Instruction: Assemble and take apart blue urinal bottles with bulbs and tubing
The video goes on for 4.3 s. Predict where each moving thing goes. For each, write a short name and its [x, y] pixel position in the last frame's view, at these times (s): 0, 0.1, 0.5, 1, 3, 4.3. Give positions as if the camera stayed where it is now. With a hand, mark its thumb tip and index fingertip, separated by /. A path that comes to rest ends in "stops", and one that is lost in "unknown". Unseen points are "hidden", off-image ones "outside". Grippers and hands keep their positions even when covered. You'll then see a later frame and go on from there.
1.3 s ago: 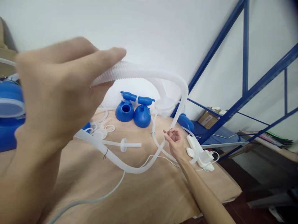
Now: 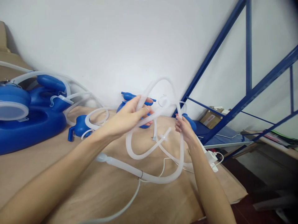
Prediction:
translucent corrugated tube with cap: [163, 79] [168, 82] [126, 149] [115, 141] [132, 167] [132, 169]
left hand: [151, 107]/[152, 103] [157, 114]/[157, 112] [133, 83]/[136, 83] [74, 70]/[79, 68] [101, 106]/[98, 107] unknown
right hand: [174, 115]/[176, 116] [184, 114]/[184, 115] [199, 113]/[198, 110] [182, 134]/[171, 118] [157, 119]/[159, 119] [156, 119]/[157, 118]

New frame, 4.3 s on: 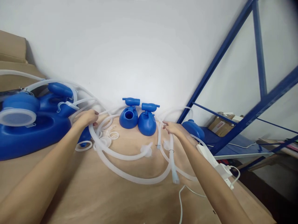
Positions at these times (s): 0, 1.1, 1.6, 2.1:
translucent corrugated tube with cap: [135, 179] [147, 186] [147, 180] [146, 182]
right hand: [160, 126]/[162, 125] [157, 131]/[157, 130] [177, 148]/[181, 143] [179, 149]/[180, 142]

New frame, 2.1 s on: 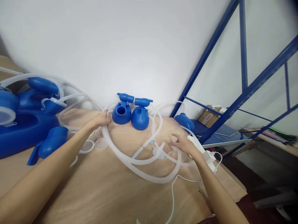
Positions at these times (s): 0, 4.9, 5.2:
translucent corrugated tube with cap: [140, 173] [128, 176] [128, 176]
translucent corrugated tube with cap: [170, 158] [117, 121] [123, 122]
blue urinal bottle: [184, 123] [169, 128] [168, 128]
left hand: [112, 121]/[108, 110] [110, 131]/[113, 126] [123, 128]/[124, 119]
right hand: [170, 140]/[172, 134] [162, 115]/[160, 118] [163, 117]/[161, 120]

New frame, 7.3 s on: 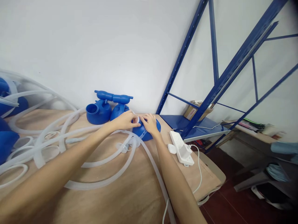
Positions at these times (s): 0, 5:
translucent corrugated tube with cap: [86, 130] [67, 155]
blue urinal bottle: [147, 128] [160, 128]
left hand: [140, 124]/[134, 126] [75, 77]/[83, 83]
right hand: [139, 115]/[138, 120] [152, 105]/[149, 106]

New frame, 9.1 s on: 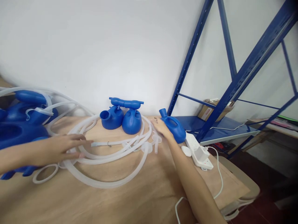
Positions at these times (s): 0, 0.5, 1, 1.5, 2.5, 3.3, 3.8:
translucent corrugated tube with cap: [102, 160] [114, 159] stops
blue urinal bottle: [175, 129] [172, 128] [135, 131] [127, 135] [169, 122] [130, 138] [131, 128]
blue bulb-shaped urinal attachment: [26, 168] [26, 168] [26, 168] [41, 147] [70, 138] [117, 104] [125, 99]
left hand: [83, 149]/[94, 139] [111, 170]/[118, 154] [77, 154]/[80, 144] [54, 149]/[47, 136] [75, 140]/[72, 127] [127, 94]/[127, 100] [128, 110]/[130, 104]

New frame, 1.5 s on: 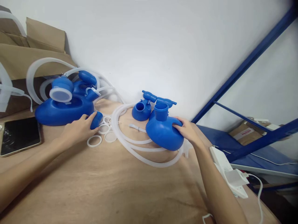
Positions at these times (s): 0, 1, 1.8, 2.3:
blue urinal bottle: [164, 132] [205, 132] [188, 140] [188, 130]
blue bulb-shaped urinal attachment: [95, 120] [125, 121] [193, 106] [206, 104]
left hand: [101, 124]/[96, 112] [123, 123]/[119, 111] [185, 95]/[179, 100] [179, 110]/[180, 105]
right hand: [171, 124]/[167, 120] [207, 122]/[215, 117] [174, 131]/[195, 133] [182, 117]/[199, 126]

